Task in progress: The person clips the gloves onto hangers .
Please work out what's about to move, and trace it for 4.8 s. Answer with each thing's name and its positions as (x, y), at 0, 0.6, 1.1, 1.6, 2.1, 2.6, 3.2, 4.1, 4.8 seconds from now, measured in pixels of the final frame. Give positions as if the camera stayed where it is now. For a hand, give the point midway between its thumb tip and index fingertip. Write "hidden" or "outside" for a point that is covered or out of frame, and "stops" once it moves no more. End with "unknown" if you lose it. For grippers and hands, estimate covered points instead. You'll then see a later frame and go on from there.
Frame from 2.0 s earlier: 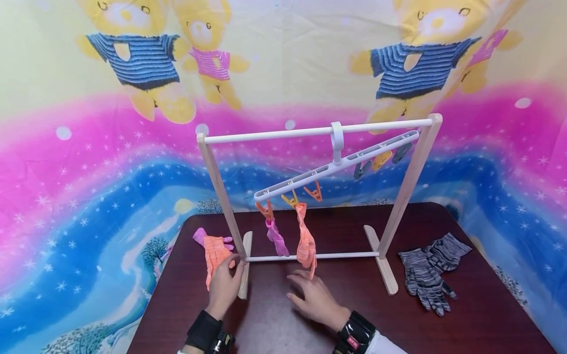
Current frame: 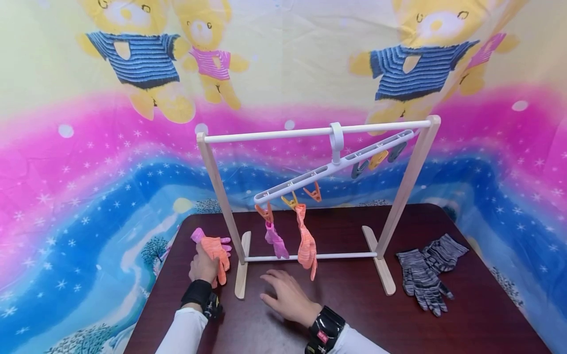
orange knit glove: (217, 257) (217, 256) (215, 256) (220, 255) (232, 262) (240, 264) (250, 264) (273, 262) (302, 254)
left hand: (210, 252) (213, 254) (213, 253) (219, 251) (231, 266) (241, 270) (252, 267) (278, 265) (308, 252)
right hand: (263, 288) (263, 286) (264, 285) (269, 286) (275, 284) (281, 283) (296, 274) (312, 272) (318, 260)

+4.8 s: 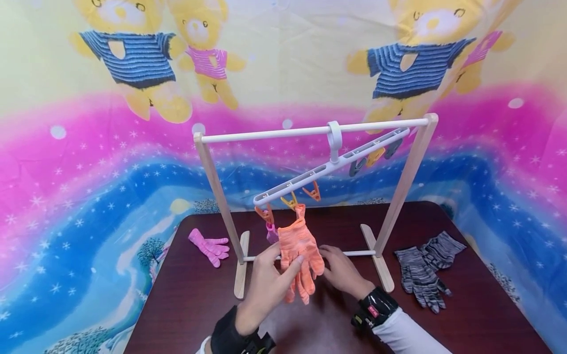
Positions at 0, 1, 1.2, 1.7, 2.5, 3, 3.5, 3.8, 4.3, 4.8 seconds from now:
orange knit glove: (300, 255) (326, 240) (327, 239) (322, 238) (317, 238) (316, 237) (315, 237) (314, 235) (309, 232) (306, 229)
left hand: (306, 252) (331, 238) (331, 236) (326, 236) (323, 235) (321, 234) (319, 232) (318, 230) (313, 231) (313, 229)
right hand: (317, 259) (322, 239) (323, 236) (331, 211) (322, 189) (313, 188) (307, 191) (304, 193) stops

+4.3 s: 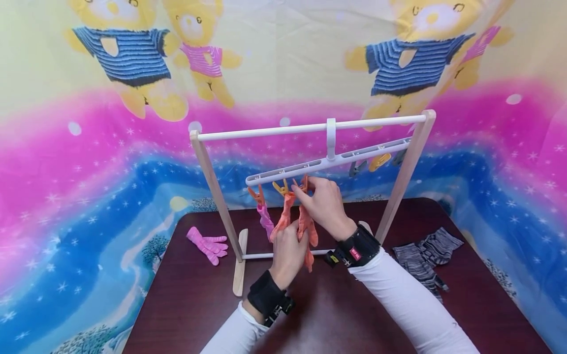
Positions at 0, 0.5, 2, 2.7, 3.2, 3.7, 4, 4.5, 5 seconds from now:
left hand: (312, 229) (312, 228) (308, 223) (308, 220) (308, 216) stops

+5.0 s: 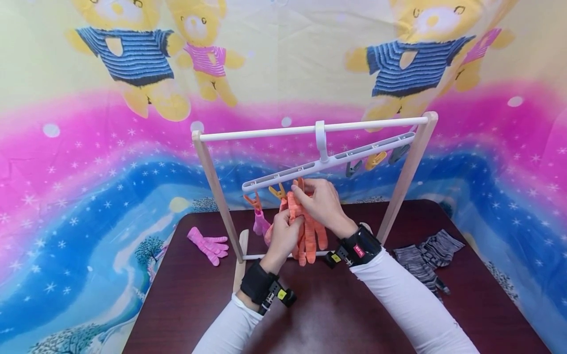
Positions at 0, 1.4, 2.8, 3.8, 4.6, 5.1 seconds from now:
left hand: (308, 212) (307, 215) (304, 220) (303, 235) (301, 248) (299, 253)
right hand: (295, 191) (292, 190) (294, 191) (305, 199) (314, 211) (315, 220)

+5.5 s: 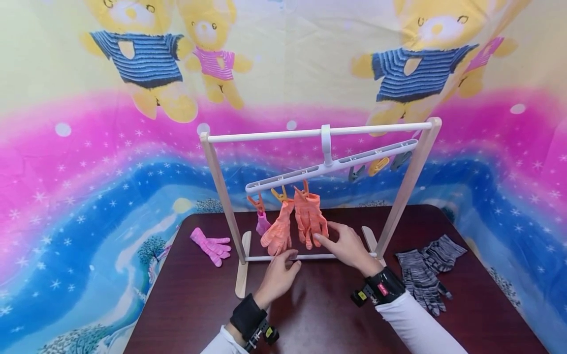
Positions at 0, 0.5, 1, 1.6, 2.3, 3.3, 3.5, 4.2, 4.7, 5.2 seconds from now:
grey and black knit glove: (423, 279) (423, 279) (423, 279) (423, 279) (423, 279) (413, 269) (412, 268) (411, 270) (411, 269) (406, 271)
left hand: (303, 258) (303, 262) (309, 265) (320, 271) (330, 278) (343, 291) (344, 293) (345, 296) (344, 294) (342, 276)
right hand: (321, 229) (329, 236) (340, 246) (356, 253) (380, 253) (410, 267) (411, 270) (418, 274) (420, 266) (410, 258)

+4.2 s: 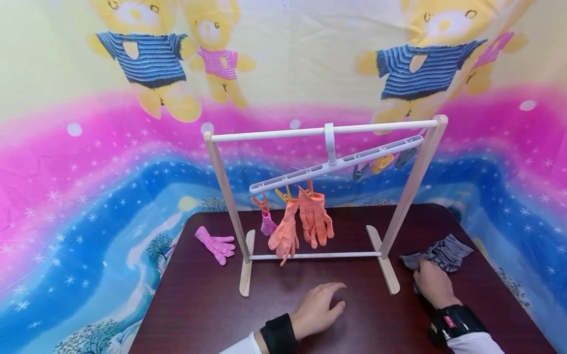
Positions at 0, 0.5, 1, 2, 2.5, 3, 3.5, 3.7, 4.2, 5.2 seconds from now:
grey and black knit glove: (416, 269) (416, 269) (411, 271) (392, 265) (384, 261) (380, 254) (376, 247) (376, 243) (375, 236) (371, 235)
left hand: (349, 296) (348, 293) (346, 276) (355, 263) (359, 251) (362, 237) (361, 226) (362, 220) (360, 206) (363, 178)
right hand: (423, 273) (425, 266) (415, 258) (394, 253) (389, 248) (386, 241) (382, 236) (382, 232) (381, 226) (376, 225)

